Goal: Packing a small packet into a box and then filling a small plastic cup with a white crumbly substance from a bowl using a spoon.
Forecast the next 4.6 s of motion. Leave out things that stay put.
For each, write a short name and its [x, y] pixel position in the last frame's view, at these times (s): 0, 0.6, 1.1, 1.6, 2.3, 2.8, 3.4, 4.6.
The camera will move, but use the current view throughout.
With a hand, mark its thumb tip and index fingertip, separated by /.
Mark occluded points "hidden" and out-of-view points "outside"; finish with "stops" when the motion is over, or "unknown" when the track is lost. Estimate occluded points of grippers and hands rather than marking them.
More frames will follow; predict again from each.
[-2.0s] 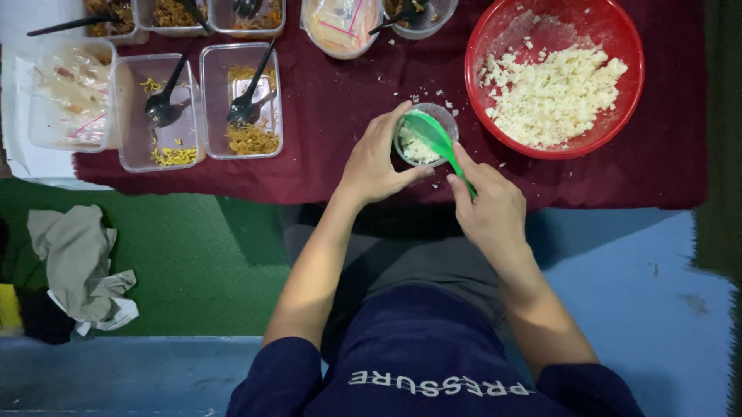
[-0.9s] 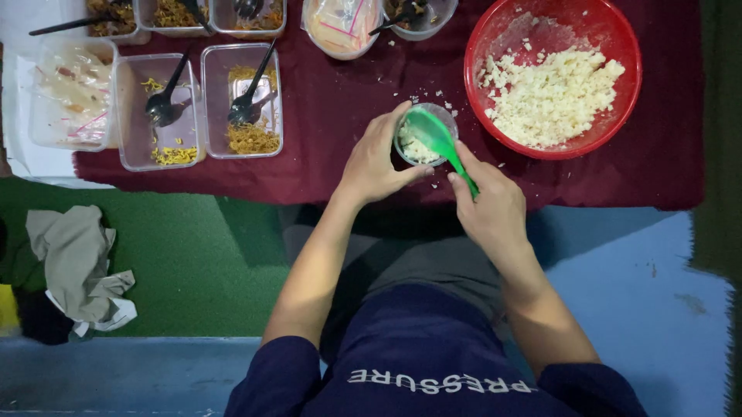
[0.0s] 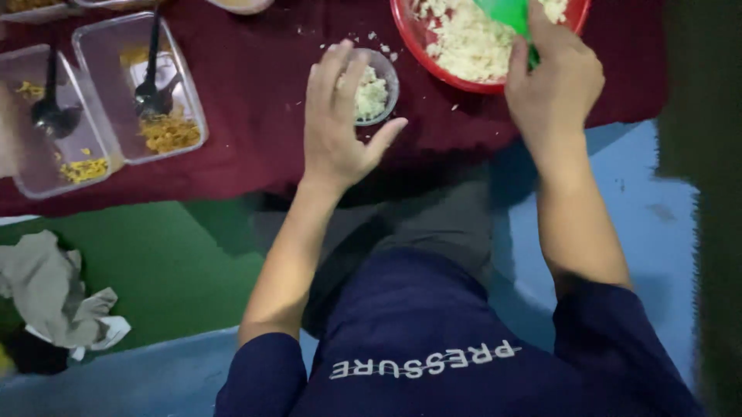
green plastic spoon: [514, 16] [498, 11] [468, 37] [478, 27] [366, 72] [371, 89] [373, 102] [375, 100]
left hand: [404, 119]/[363, 57] [450, 86]/[435, 58] [452, 86]/[434, 56] [456, 96]/[451, 22] [364, 131]/[316, 76] [371, 128]/[314, 56] [369, 137]/[322, 60] [366, 133]/[319, 60]
right hand: [523, 41]/outside [514, 42]/[520, 2] [493, 57]/[490, 46] [501, 41]/[497, 27] [404, 109]/[385, 76] [407, 119]/[390, 91] [402, 137]/[395, 107] [401, 135]/[396, 104]

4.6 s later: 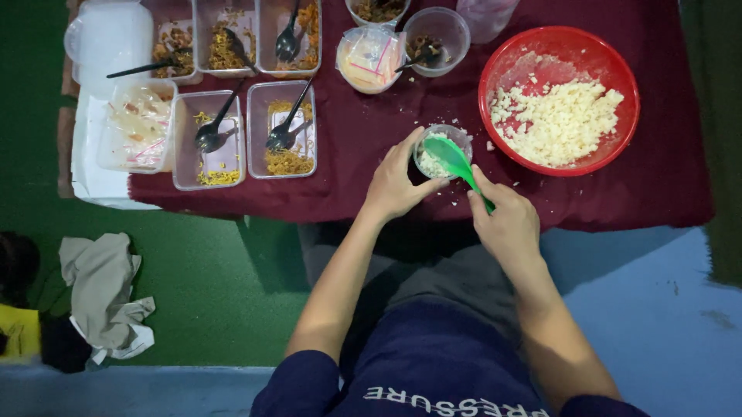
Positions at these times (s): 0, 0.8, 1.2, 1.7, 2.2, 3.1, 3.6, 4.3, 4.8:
left hand: [446, 186]/[421, 128] [447, 186]/[423, 126] [449, 184]/[424, 127] [449, 183]/[425, 125] [448, 182]/[424, 124] [447, 181]/[425, 126] [450, 193]/[428, 128] [445, 196]/[433, 130] [454, 201]/[438, 133]
right hand: [473, 193]/[473, 169] [472, 193]/[472, 169] [475, 183]/[473, 165] [481, 181]/[479, 161] [483, 180]/[480, 165] [485, 191]/[486, 175] [484, 176]/[484, 172] [481, 186]/[474, 186] [483, 179]/[477, 175]

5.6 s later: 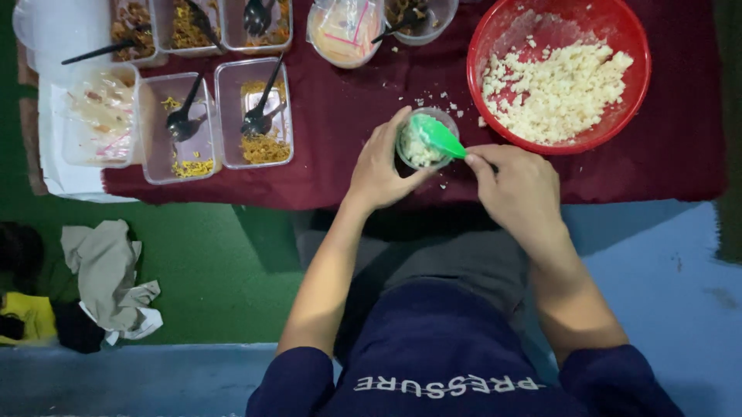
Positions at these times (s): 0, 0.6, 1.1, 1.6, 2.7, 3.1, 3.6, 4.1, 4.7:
right hand: [472, 156]/[469, 153] [469, 164]/[462, 160] [466, 164]/[463, 159] [466, 163]/[460, 156] [472, 164]/[461, 154] [472, 168]/[465, 160] [478, 161]/[468, 155] [469, 170]/[461, 164] [468, 170]/[463, 167]

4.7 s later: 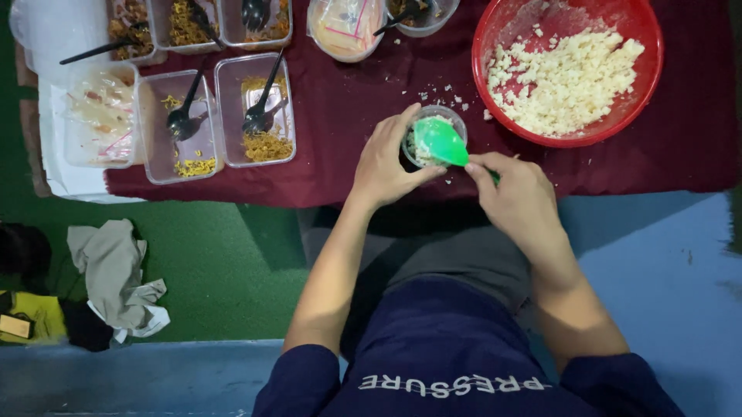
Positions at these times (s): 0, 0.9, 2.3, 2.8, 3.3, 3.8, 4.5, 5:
right hand: [474, 166]/[469, 162] [475, 162]/[468, 159] [483, 163]/[477, 163] [483, 162]/[476, 161] [484, 154]/[479, 151] [480, 162]/[472, 159] stops

